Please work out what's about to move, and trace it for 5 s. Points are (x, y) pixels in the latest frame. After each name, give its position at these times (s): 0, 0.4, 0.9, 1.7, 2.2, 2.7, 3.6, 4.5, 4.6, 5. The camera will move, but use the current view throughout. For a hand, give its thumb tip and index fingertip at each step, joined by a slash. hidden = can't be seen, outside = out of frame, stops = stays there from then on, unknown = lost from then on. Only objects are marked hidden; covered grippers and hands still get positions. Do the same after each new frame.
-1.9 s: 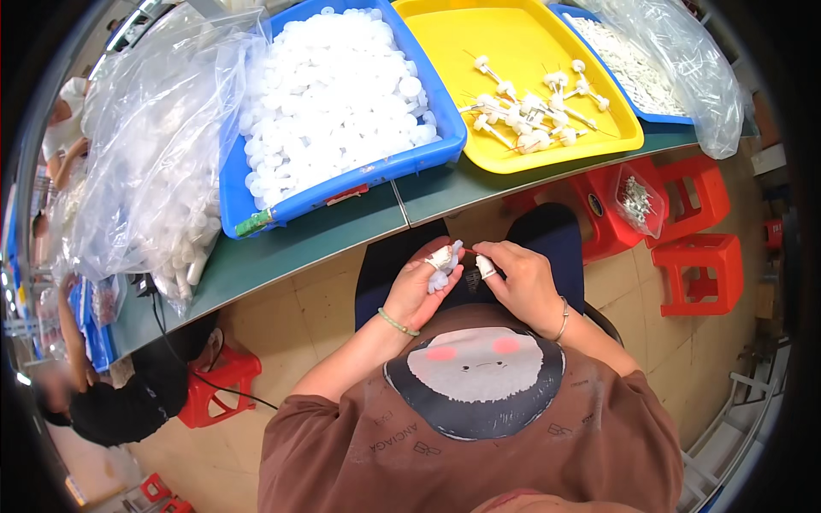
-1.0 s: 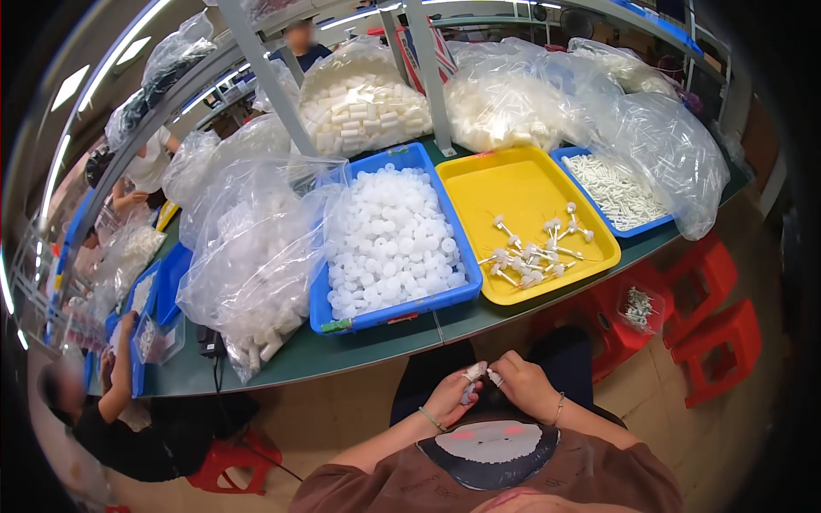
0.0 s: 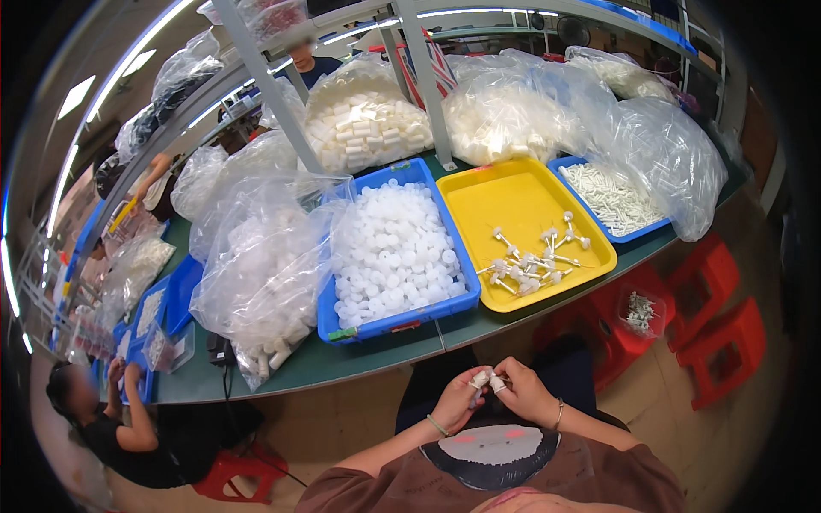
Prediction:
white plastic stem with thin wire: (494, 373) (490, 378) (492, 377) (489, 379) (495, 382) (490, 370) (489, 370) (546, 371) (531, 373) (514, 378)
left hand: (483, 373)/(489, 372) (478, 374)/(484, 368) (474, 377)/(480, 369) (464, 372)/(473, 368) (471, 375)/(479, 370) (459, 365)/(471, 359) (472, 369)/(482, 366) (481, 378)/(493, 374) (490, 382)/(501, 379) (504, 397)/(509, 400)
right hand: (495, 385)/(501, 374) (499, 384)/(495, 383) (508, 382)/(506, 363) (639, 302)/(640, 301) (614, 218)/(610, 211) (574, 301)/(570, 289) (503, 378)/(497, 365) (546, 346)/(538, 338) (531, 349)/(522, 341) (515, 358)/(503, 350)

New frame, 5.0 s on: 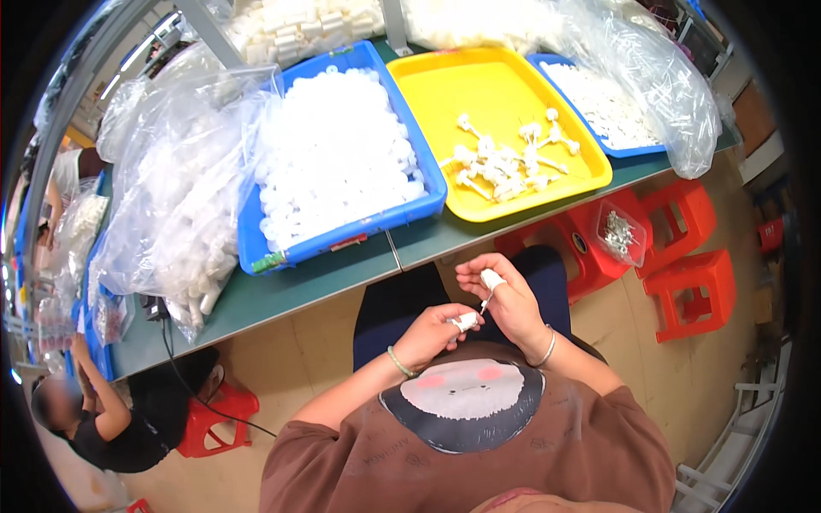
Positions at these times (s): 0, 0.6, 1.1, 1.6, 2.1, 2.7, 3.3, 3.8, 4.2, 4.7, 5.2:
handful of translucent white plastic caps: (454, 328) (450, 327) (447, 321) (437, 319) (437, 317) (434, 321) (437, 322) (435, 322) (444, 317) (447, 324) (438, 322)
white plastic stem with thin wire: (486, 300) (476, 317) (469, 309) (474, 292) (470, 285) (471, 290) (463, 290) (456, 289) (461, 286) (463, 289) (461, 297)
left hand: (475, 321)/(480, 323) (466, 321)/(474, 319) (457, 311)/(466, 306) (440, 294)/(454, 289) (437, 291)/(452, 282) (437, 287)/(448, 276) (447, 292)/(455, 278) (447, 291)/(454, 279) (452, 292)/(458, 278) (456, 294)/(464, 283) (449, 297)/(456, 286)
right hand: (487, 275)/(473, 265) (491, 318)/(488, 306) (481, 311)/(480, 304) (483, 294)/(487, 288) (474, 294)/(477, 285) (466, 295)/(470, 288) (464, 299)/(463, 287) (469, 298)/(462, 285) (469, 295)/(470, 289) (469, 298)/(467, 292) (469, 307)/(463, 295)

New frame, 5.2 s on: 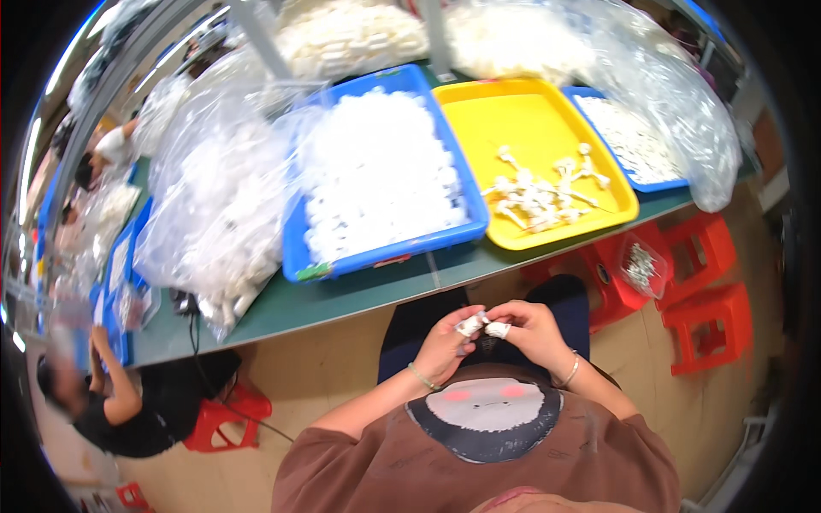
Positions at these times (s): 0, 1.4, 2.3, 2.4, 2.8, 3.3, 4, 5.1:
left hand: (476, 320)/(482, 310) (456, 313)/(459, 302) (468, 318)/(470, 307) (471, 319)/(472, 307) (475, 322)/(474, 308) (473, 324)/(473, 310) (464, 321)/(479, 314) (466, 311)/(485, 315)
right hand: (494, 330)/(490, 319) (508, 328)/(502, 314) (498, 322)/(500, 309) (498, 317)/(503, 304) (503, 317)/(505, 299) (498, 325)/(501, 314) (589, 205)/(591, 187) (605, 283)/(606, 277)

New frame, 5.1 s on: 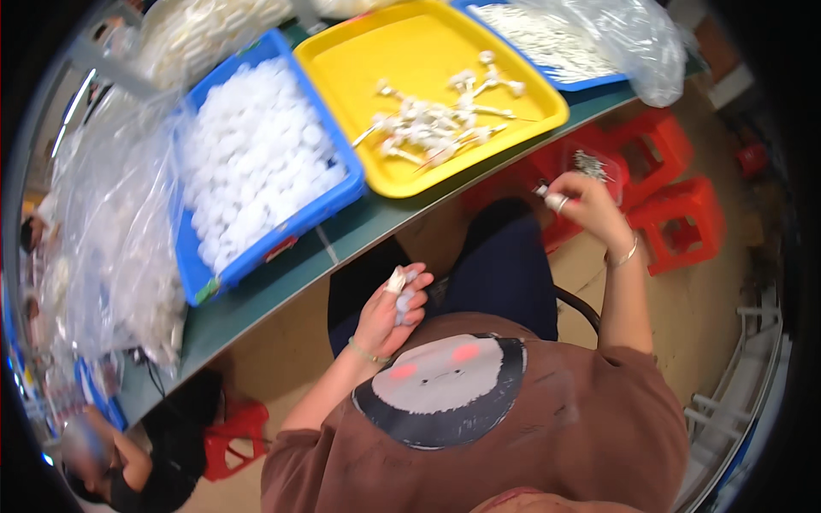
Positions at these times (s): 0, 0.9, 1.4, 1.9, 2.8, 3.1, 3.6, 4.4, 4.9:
handful of translucent white plastic caps: (404, 300) (394, 304) (395, 307) (393, 312) (392, 318) (393, 320) (398, 317) (393, 310) (383, 313)
white plastic stem with thin wire: (543, 191) (431, 279) (431, 274) (423, 279) (409, 281) (405, 283) (423, 284) (420, 277) (403, 271)
left hand: (396, 270)/(420, 267) (391, 274)/(399, 266) (400, 278)/(397, 259) (395, 284)/(388, 256) (394, 284)/(402, 270) (396, 289)/(400, 276) (405, 285)/(412, 273) (398, 282)/(400, 264) (379, 281)/(381, 264)
right hand: (552, 201)/(552, 195) (449, 287)/(448, 279) (450, 283)/(449, 274) (445, 291)/(444, 281) (419, 289)/(423, 283) (413, 292)/(417, 286) (426, 290)/(431, 272) (566, 52)/(562, 41) (436, 276)/(426, 263)

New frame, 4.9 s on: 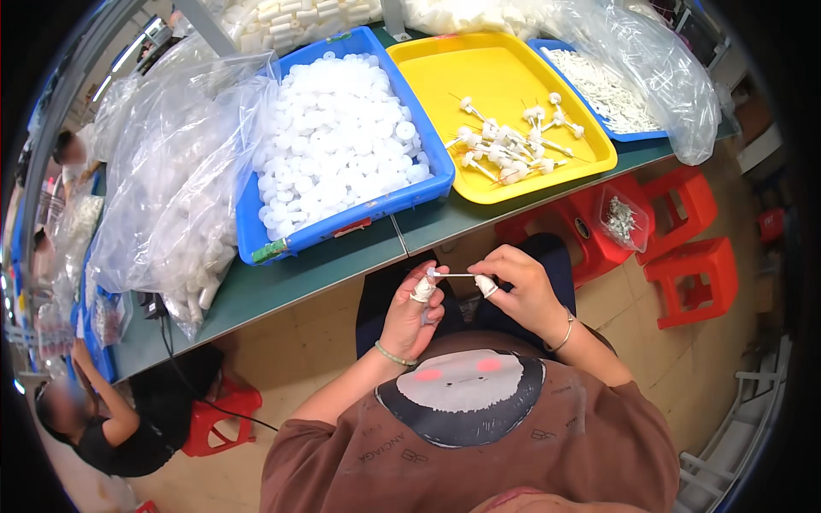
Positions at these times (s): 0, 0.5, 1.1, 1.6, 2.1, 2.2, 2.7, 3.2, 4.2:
left hand: (429, 280)/(432, 265) (433, 281)/(436, 265) (445, 284)/(449, 266) (438, 290)/(448, 282) (428, 287)/(439, 275) (425, 286)/(437, 274) (429, 284)/(444, 274) (427, 286)/(443, 276) (439, 282)/(451, 271)
right hand: (485, 284)/(479, 270) (484, 287)/(478, 273) (474, 279)/(471, 269) (558, 169)/(565, 145) (627, 227)/(624, 216) (624, 229)/(619, 219) (632, 229)/(626, 223) (625, 221)/(624, 216) (500, 278)/(503, 265)

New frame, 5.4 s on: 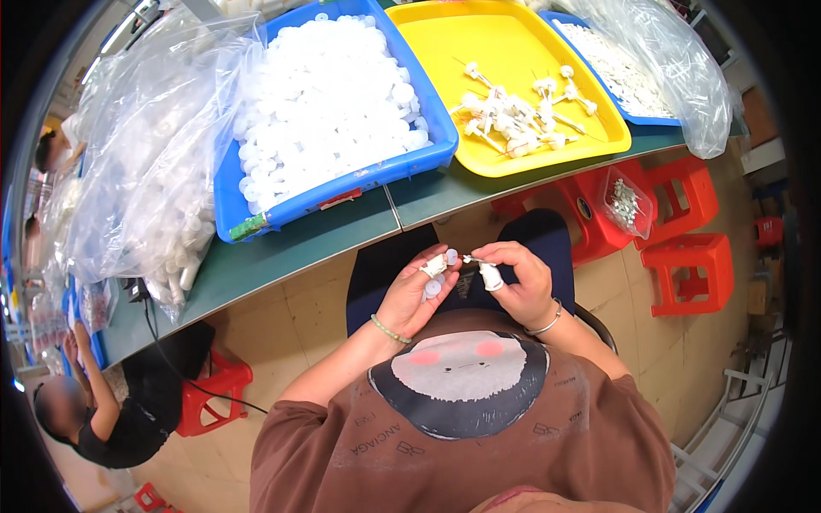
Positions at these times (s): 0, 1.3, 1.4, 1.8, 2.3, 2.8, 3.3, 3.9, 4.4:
white plastic stem with thin wire: (472, 259) (452, 262) (453, 263) (450, 260) (469, 272) (461, 270) (459, 268) (452, 259) (445, 250)
small white plastic sleeve: hidden hidden hidden hidden hidden (613, 92) (651, 92) (468, 266) (467, 257)
left hand: (436, 259)/(444, 247) (438, 264)/(449, 254) (441, 266)/(451, 255) (440, 265)/(447, 254) (439, 268)/(447, 257) (432, 266)/(441, 249) (426, 262)/(436, 244) (416, 251)/(430, 240) (409, 248)/(420, 236)
right hand: (484, 272)/(491, 258) (462, 272)/(466, 265) (463, 275)/(466, 267) (460, 270)/(461, 263) (639, 131)/(641, 117) (620, 97)/(614, 90) (651, 97)/(651, 92) (478, 276)/(475, 263) (480, 268)/(475, 254)

